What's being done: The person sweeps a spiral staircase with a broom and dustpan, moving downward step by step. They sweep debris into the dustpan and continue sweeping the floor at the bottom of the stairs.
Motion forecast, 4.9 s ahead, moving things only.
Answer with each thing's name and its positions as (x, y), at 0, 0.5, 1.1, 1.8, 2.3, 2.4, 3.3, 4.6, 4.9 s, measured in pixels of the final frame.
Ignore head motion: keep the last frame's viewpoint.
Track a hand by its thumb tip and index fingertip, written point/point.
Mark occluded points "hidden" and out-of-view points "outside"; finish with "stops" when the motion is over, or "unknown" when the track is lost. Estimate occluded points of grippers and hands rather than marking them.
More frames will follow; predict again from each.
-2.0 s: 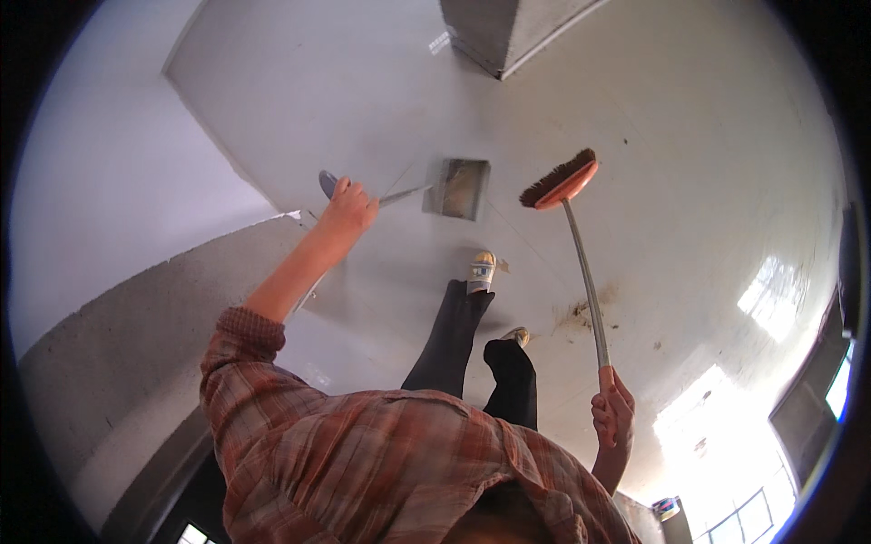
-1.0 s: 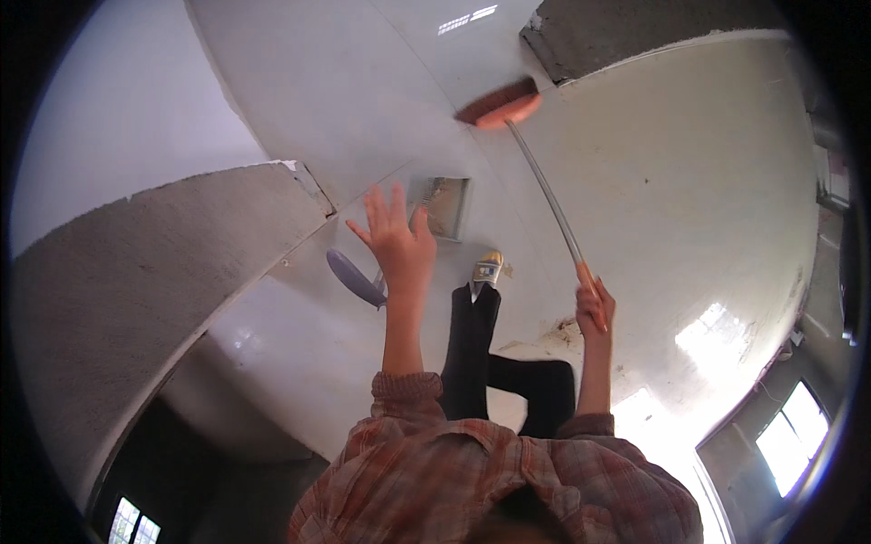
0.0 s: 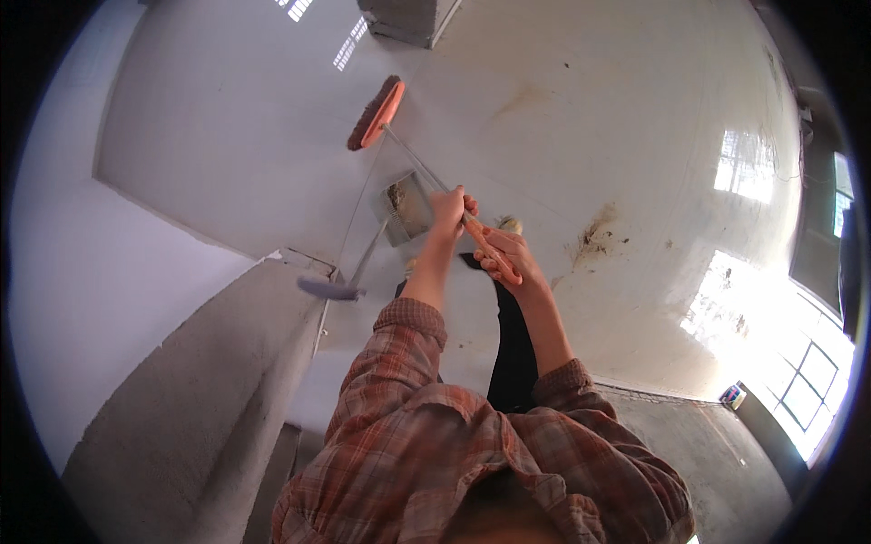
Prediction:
orange broom with metal handle: (419, 163) (608, 142) (518, 77) (548, 2) (672, 97) (674, 96) (689, 150) outside outside
left hand: (463, 187)/(464, 197) (628, 192)/(627, 195) (555, 99)/(554, 97) (585, 47)/(579, 49) (686, 146)/(678, 144) (691, 150)/(683, 149) (695, 195)/(689, 196) (615, 4)/(615, 5) (616, 5)/(617, 6)
right hand: (495, 234)/(480, 231) (654, 215)/(643, 206) (608, 90)/(594, 97) (641, 40)/(622, 43) (718, 129)/(705, 137) (727, 141)/(712, 149) (726, 198)/(713, 199) outside/(636, 1) outside/(647, 3)

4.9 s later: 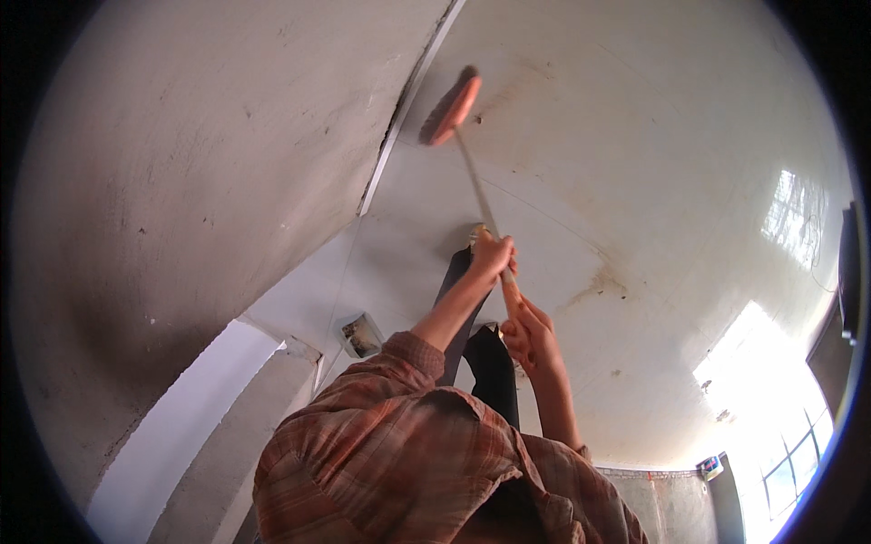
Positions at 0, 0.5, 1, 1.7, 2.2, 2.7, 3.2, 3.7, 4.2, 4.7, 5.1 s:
orange broom with metal handle: (476, 185) (611, 267) (527, 202) (582, 175) (523, 45) (642, 66) (575, 90) (712, 180) (664, 89) (721, 122) outside
left hand: (509, 239)/(507, 245) (610, 322)/(606, 320) (544, 263)/(544, 270) (612, 237)/(604, 238) (563, 91)/(560, 91) (668, 135)/(664, 136) (607, 157)/(609, 160) (713, 244)/(707, 243) (666, 142)/(653, 134) (732, 191)/(720, 183) (615, 30)/(614, 30)
right hand: (525, 303)/(511, 293) (607, 364)/(599, 360) (567, 320)/(557, 314) (658, 297)/(641, 289) (607, 91)/(607, 101) (696, 151)/(682, 156) (655, 177)/(646, 179) (747, 276)/(731, 275) (712, 167)/(701, 157) (763, 222)/(752, 222) (666, 16)/(661, 25)

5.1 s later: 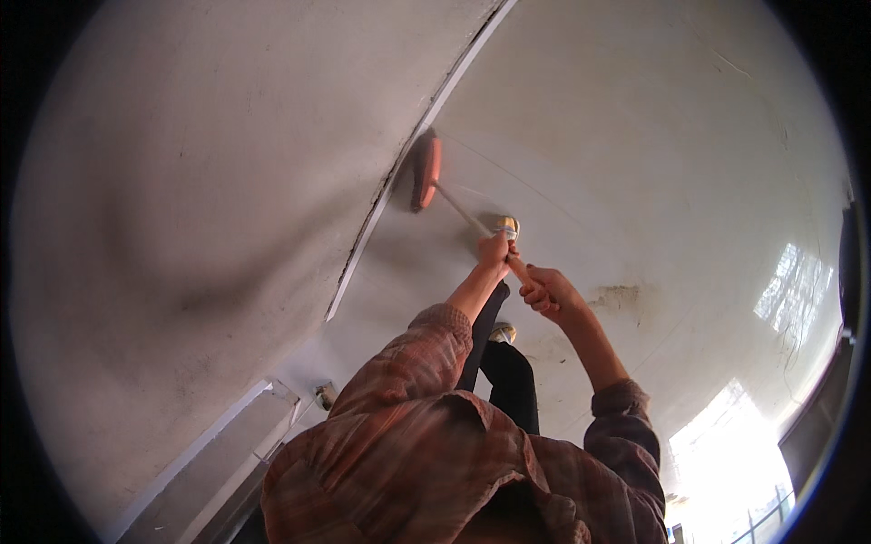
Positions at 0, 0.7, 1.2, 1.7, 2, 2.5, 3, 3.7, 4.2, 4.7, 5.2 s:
orange broom with metal handle: (463, 212) (614, 176) (518, 153) (680, 262) (663, 222) (696, 223) (621, 110) (637, 12) (603, 23) (717, 151) (593, 61)
left hand: (511, 238)/(509, 240) (630, 236)/(621, 233) (549, 213)/(549, 216) (678, 317)/(670, 315) (660, 291)/(652, 288) (689, 276)/(685, 276) (655, 175)/(644, 176) (659, 58)/(658, 58) (629, 80)/(619, 79) (720, 210)/(711, 207) (613, 123)/(613, 125)
right hand: (533, 265)/(527, 272) (639, 266)/(625, 269) (568, 242)/(558, 241) (693, 340)/(681, 334) (690, 339)/(673, 327) (706, 299)/(700, 300) (703, 195)/(681, 194) (676, 50)/(669, 54) (667, 75)/(657, 76) (748, 199)/(734, 204) (662, 124)/(655, 122)

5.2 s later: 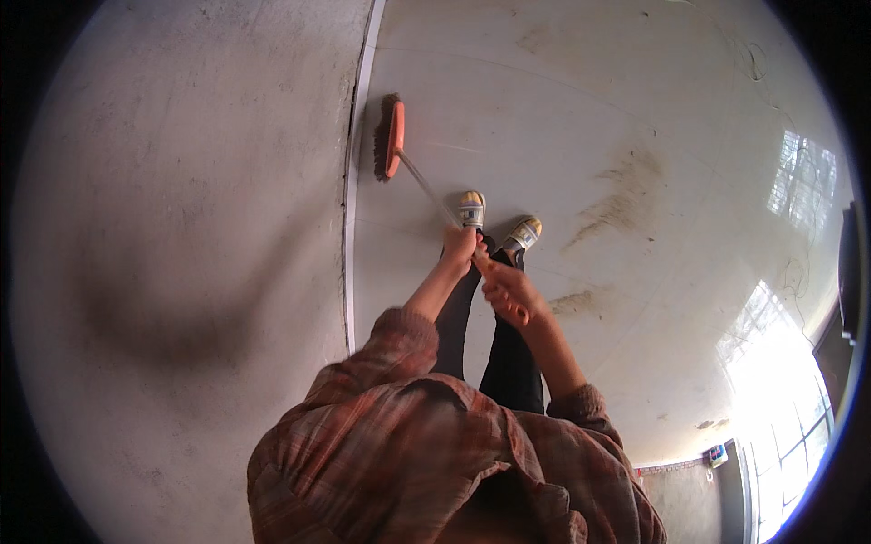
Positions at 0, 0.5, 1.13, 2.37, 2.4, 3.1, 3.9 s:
orange broom with metal handle: (427, 190) (583, 166) (420, 33) outside outside (677, 132) (684, 160)
left hand: (475, 234)/(475, 234) (610, 232)/(606, 231) (489, 45)/(486, 47) (489, 28)/(488, 29) (483, 27)/(483, 28) (663, 214)/(652, 207) (672, 232)/(665, 232)
right hand: (497, 269)/(488, 272) (616, 289)/(606, 275) (498, 13)/(498, 24) (520, 2)/(507, 8) (515, 3)/(503, 9) (691, 243)/(675, 241) (679, 251)/(670, 244)

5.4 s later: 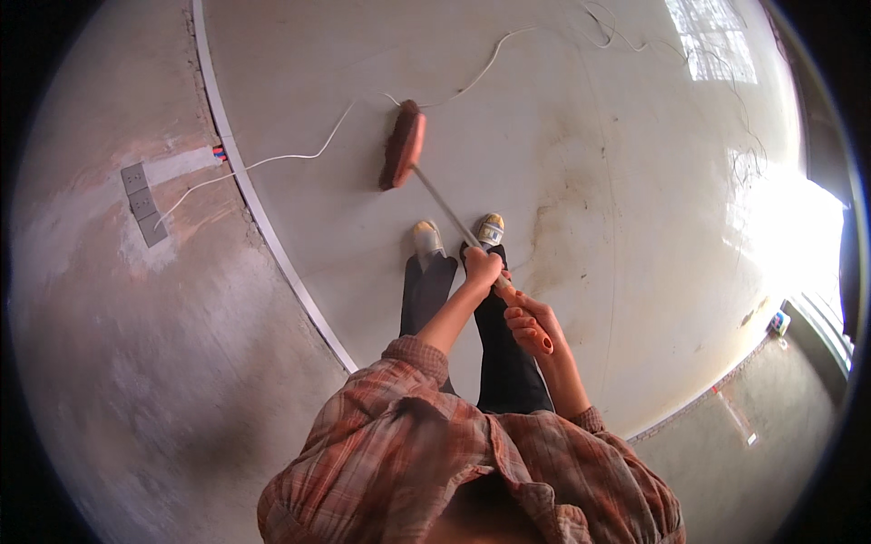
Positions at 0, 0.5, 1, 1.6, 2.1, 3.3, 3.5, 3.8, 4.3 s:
orange broom with metal handle: (445, 205) (614, 201) (315, 108) (189, 164) (207, 89) (230, 69) (235, 116) (341, 52) (342, 52)
left hand: (495, 259)/(497, 262) (626, 252)/(617, 248) (396, 121)/(388, 130) (254, 142)/(255, 149) (267, 73)/(271, 83) (282, 56)/(284, 64) (290, 103)/(291, 109) (411, 52)/(406, 65) (425, 72)/(421, 79)
right hand: (524, 294)/(515, 296) (625, 288)/(615, 283) (412, 144)/(403, 153) (232, 142)/(245, 161) (253, 84)/(265, 99) (255, 65)/(265, 76) (278, 94)/(278, 106) (402, 41)/(400, 55) (424, 56)/(418, 70)

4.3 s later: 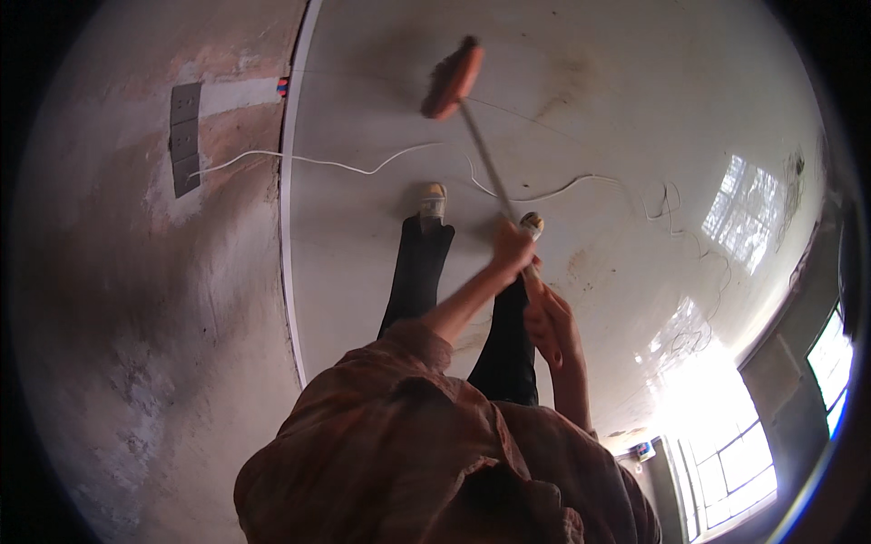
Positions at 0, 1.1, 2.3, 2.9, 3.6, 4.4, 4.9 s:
orange broom with metal handle: (489, 166) (583, 191) (456, 74) (598, 57) outside outside outside
left hand: (529, 236)/(521, 233) (600, 227)/(600, 228) (521, 99)/(522, 104) (659, 124)/(646, 124) (621, 24)/(613, 26) outside outside
right hand: (547, 291)/(534, 282) (643, 267)/(633, 269) (562, 104)/(552, 111) (689, 158)/(677, 162) (644, 29)/(634, 35) outside outside

